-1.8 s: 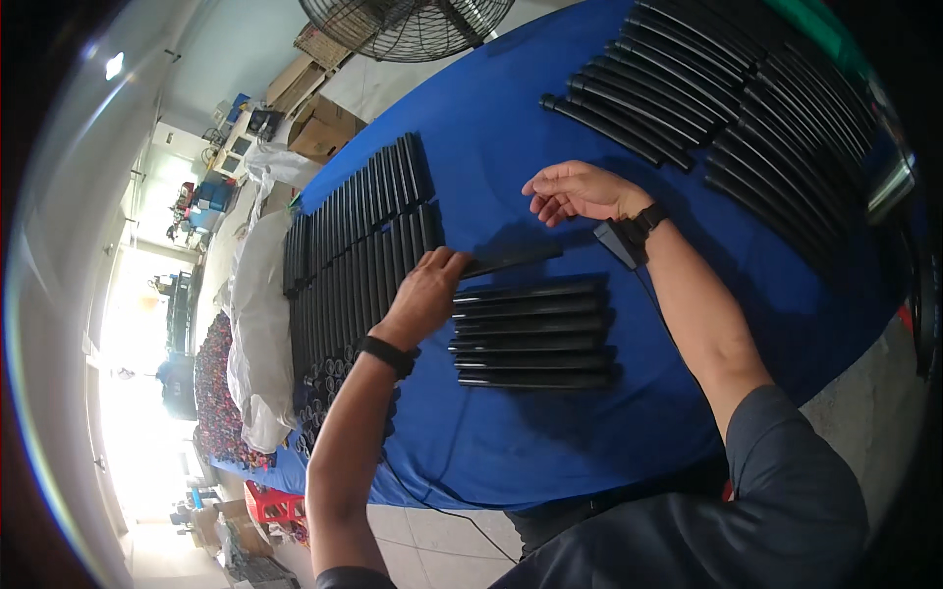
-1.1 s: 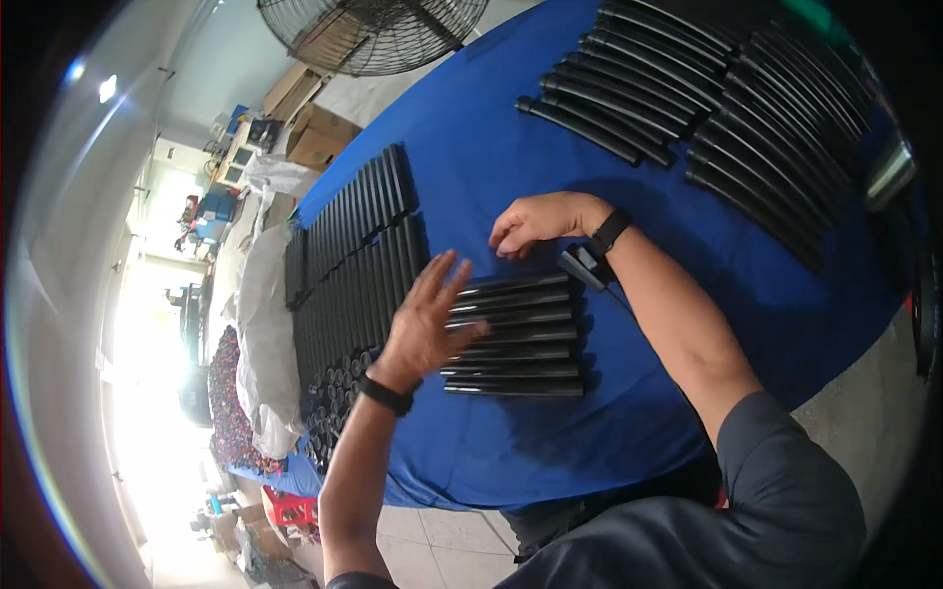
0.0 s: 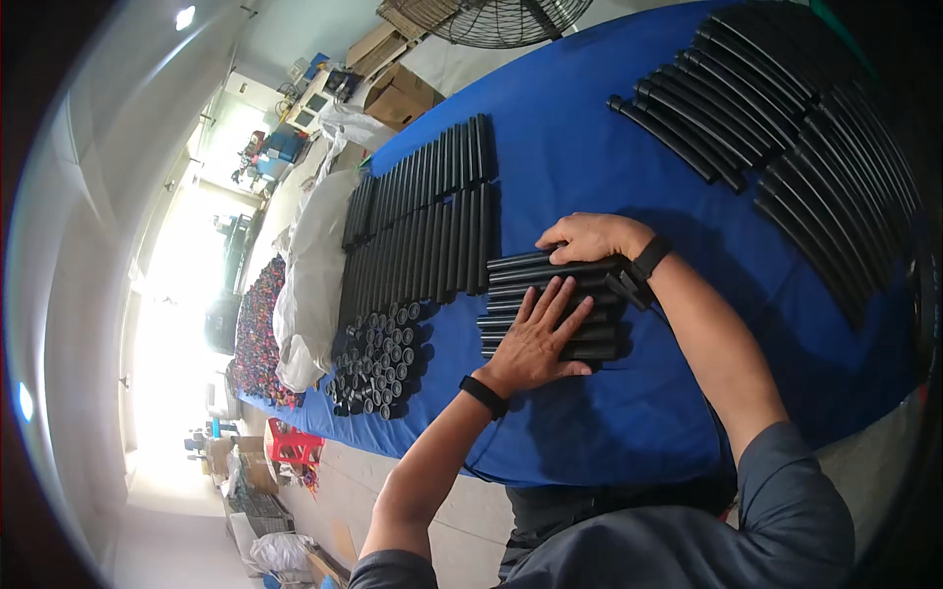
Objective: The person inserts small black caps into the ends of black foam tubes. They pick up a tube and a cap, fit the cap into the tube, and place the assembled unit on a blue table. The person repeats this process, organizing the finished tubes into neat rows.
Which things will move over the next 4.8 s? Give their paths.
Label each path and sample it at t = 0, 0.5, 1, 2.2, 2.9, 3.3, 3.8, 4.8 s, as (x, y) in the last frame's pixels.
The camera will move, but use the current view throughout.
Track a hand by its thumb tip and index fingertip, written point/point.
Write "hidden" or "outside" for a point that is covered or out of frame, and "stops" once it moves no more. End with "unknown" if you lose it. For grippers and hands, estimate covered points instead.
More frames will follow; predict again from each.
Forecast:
left hand: (592, 374)/(590, 297) (481, 294)/(473, 253) (335, 252)/(334, 246) (338, 264)/(353, 264) (344, 259)/(354, 260) (349, 251)/(356, 251) (348, 254)/(350, 253) (332, 245)/(332, 246)
right hand: (555, 259)/(543, 244) (570, 217)/(564, 214) (594, 183)/(593, 186) (602, 190)/(599, 192) (602, 192)/(599, 193) (605, 191)/(602, 192) (604, 191)/(601, 193) (590, 190)/(588, 192)

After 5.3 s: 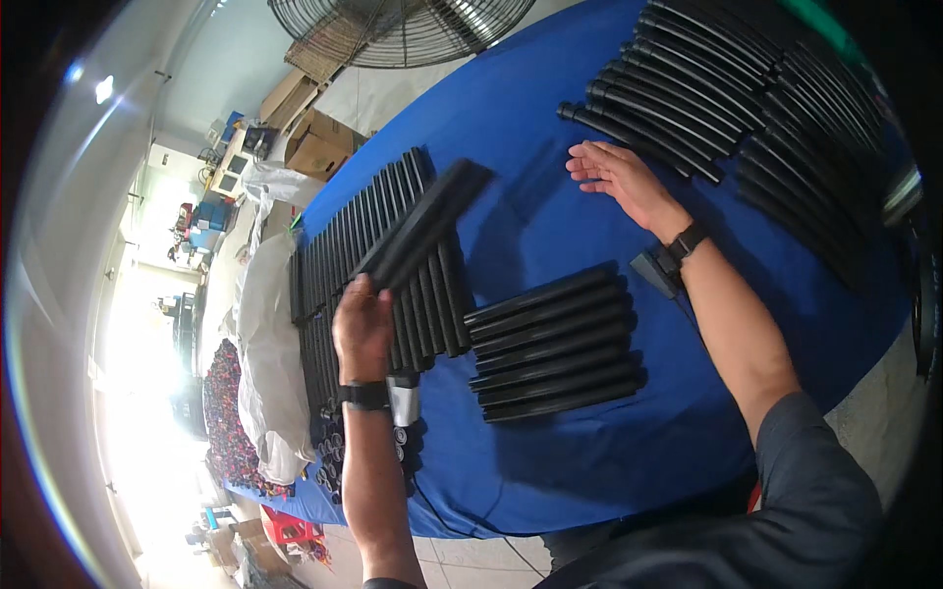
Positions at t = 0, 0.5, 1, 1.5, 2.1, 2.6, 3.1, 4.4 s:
bunch of three black tubes: (423, 227) (546, 260) (523, 271) (524, 274) (526, 278) (532, 268) stops
pair of black tubes: hidden hidden hidden hidden hidden hidden (278, 298) (294, 286)
left hand: (357, 280)/(361, 275) (466, 266)/(473, 269) (445, 258)/(466, 272) (458, 290)/(457, 279) (457, 283)/(465, 289) (468, 270)/(460, 245) (409, 275)/(400, 255) (304, 312)/(289, 305)
right hand: (589, 141)/(573, 160) (554, 221)/(551, 217) (545, 249)/(537, 234) (545, 245)/(543, 236) (547, 249)/(544, 236) (551, 246)/(546, 233) (544, 221)/(543, 217) (562, 224)/(561, 224)

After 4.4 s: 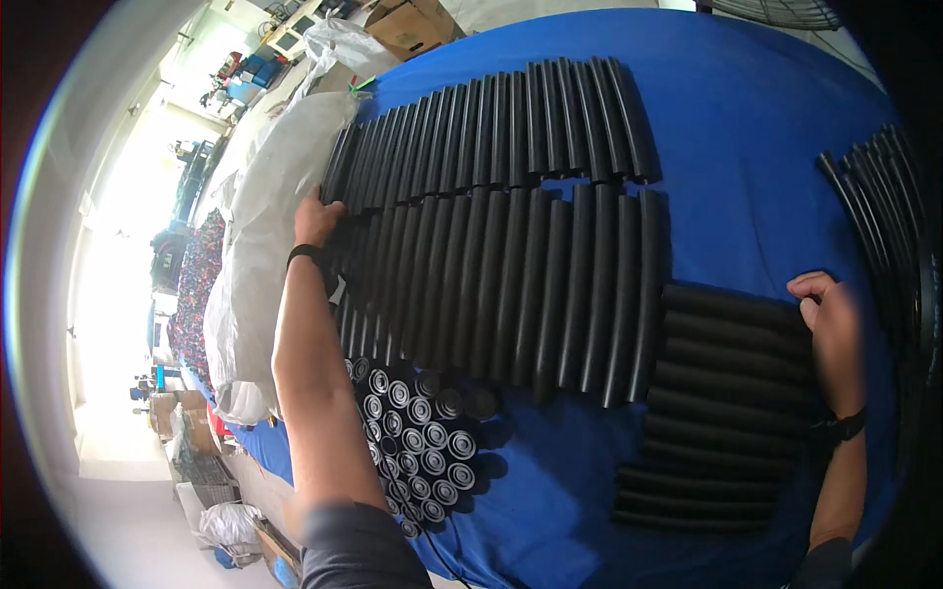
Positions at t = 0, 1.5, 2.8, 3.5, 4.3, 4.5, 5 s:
pair of black tubes: (339, 165) (768, 284) (755, 274) stops
red plastic stool: hidden hidden hidden outside outside outside (685, 561)
left hand: (339, 204)/(320, 188) (674, 274)/(705, 238) (654, 560)/(646, 548) (655, 548)/(658, 537) (659, 522)/(654, 518) (651, 511)/(650, 508) (676, 504)/(671, 497)
right hand: (806, 301)/(796, 295) (822, 246)/(804, 232) (820, 237)/(798, 231) (851, 249)/(838, 232) outside (712, 570)/(715, 560) (703, 538)/(712, 508)

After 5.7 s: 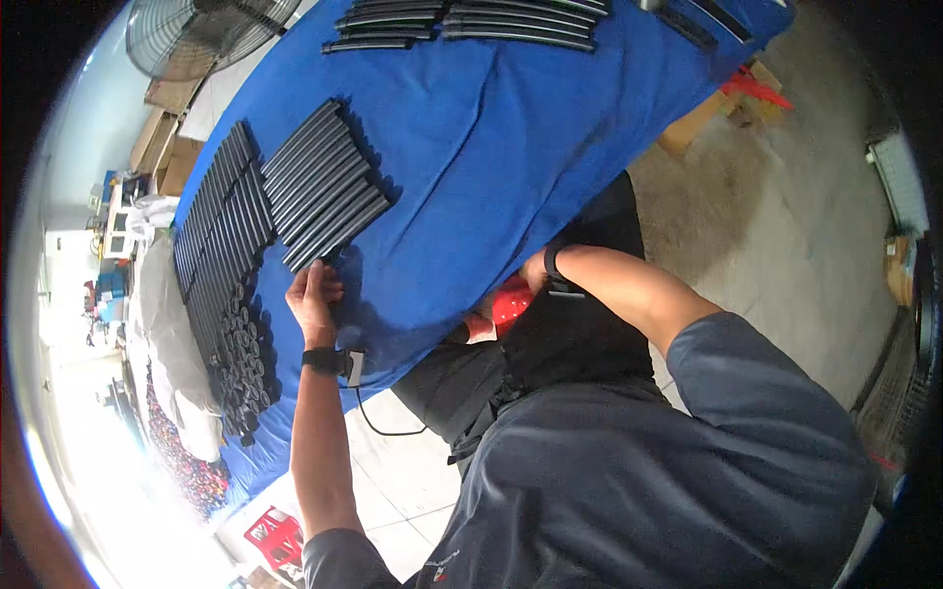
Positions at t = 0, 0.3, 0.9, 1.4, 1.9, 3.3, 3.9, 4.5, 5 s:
red plastic stool: (501, 309) (501, 312) hidden hidden (480, 335) stops
left hand: (316, 261)/(327, 268) (324, 264)/(335, 270) (350, 277)/(354, 283) (363, 289)/(356, 288) (350, 258)/(360, 266) (348, 267)/(359, 282) (346, 268)/(359, 288) (349, 264)/(360, 285) (353, 264)/(361, 278)
right hand: (518, 302)/(502, 278) (523, 301)/(508, 278) (522, 280)/(508, 260) (468, 333)/(459, 311) (482, 326)/(467, 302) (392, 235)/(363, 215) (387, 238)/(366, 224) (389, 237)/(385, 220) (390, 233)/(379, 210)

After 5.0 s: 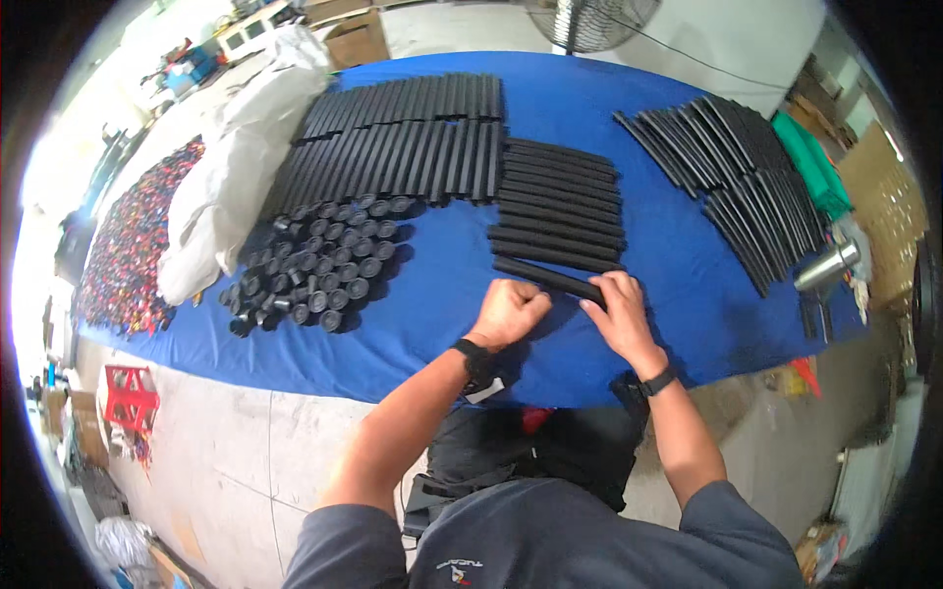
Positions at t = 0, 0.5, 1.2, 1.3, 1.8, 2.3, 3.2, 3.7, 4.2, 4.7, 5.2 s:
black tube: (553, 280) (554, 282) (553, 282) (554, 281) (554, 283) (556, 283) (555, 281) (601, 327) (617, 361) (615, 373) (673, 335)
small black cap: hidden hidden hidden hidden hidden hidden hidden (546, 352) (576, 362) (581, 383) (592, 380)
left hand: (545, 298)/(531, 312) (545, 298)/(534, 309) (542, 297)/(534, 308) (543, 295)/(531, 309) (544, 299)/(529, 317) (350, 233)/(344, 234) (280, 189)/(263, 205) (563, 324)/(571, 309) (613, 372)/(618, 343) (620, 395)/(629, 366) (626, 377)/(635, 358)
right hand: (587, 303)/(596, 281) (590, 304)/(598, 284) (590, 303)/(596, 284) (591, 302)/(597, 283) (591, 307)/(598, 288) (593, 309)/(600, 290) (590, 307)/(599, 289) (630, 362)/(636, 350) (616, 415)/(642, 379) (618, 409)/(630, 380) (713, 345)/(702, 333)

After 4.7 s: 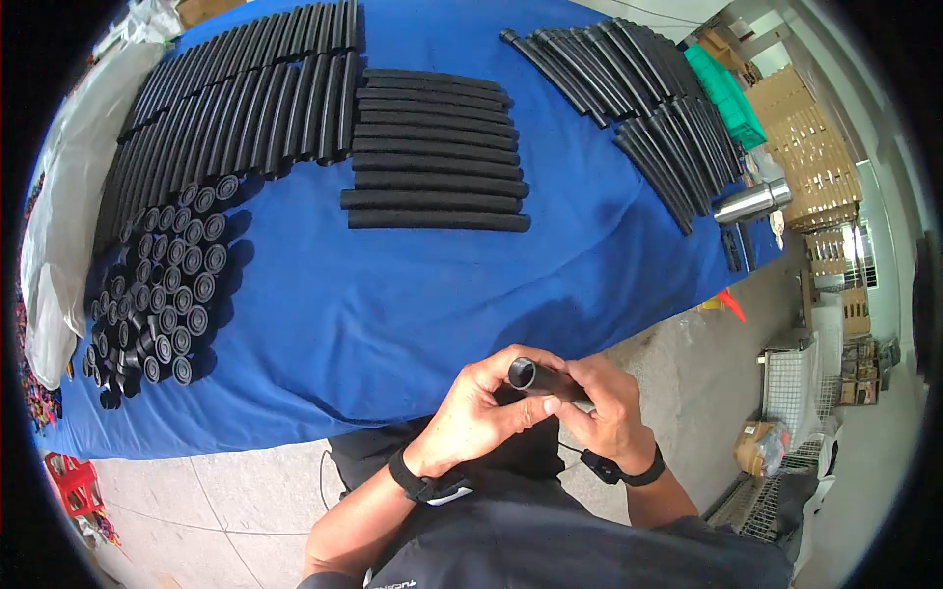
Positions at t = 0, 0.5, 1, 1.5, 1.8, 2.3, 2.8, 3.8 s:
black tube: (551, 383) (615, 315) (552, 332) (578, 365) (572, 367) (539, 338) (547, 342) (549, 341)
small black cap: (505, 395) (514, 377) (522, 378) (530, 379) (525, 381) (487, 352) (483, 312) (501, 311)
left hand: (560, 404)/(563, 362) (559, 371)/(563, 338) (554, 352)/(548, 321) (578, 380)/(579, 338) (574, 381)/(573, 345) (484, 297)/(502, 277) (451, 286)/(478, 288) (479, 278)/(514, 281)
right hand: (551, 400)/(563, 369) (659, 313)/(642, 298) (578, 342)/(601, 309) (571, 384)/(580, 350) (568, 391)/(573, 354) (556, 370)/(559, 345) (554, 364)/(546, 355) (552, 362)/(549, 351)

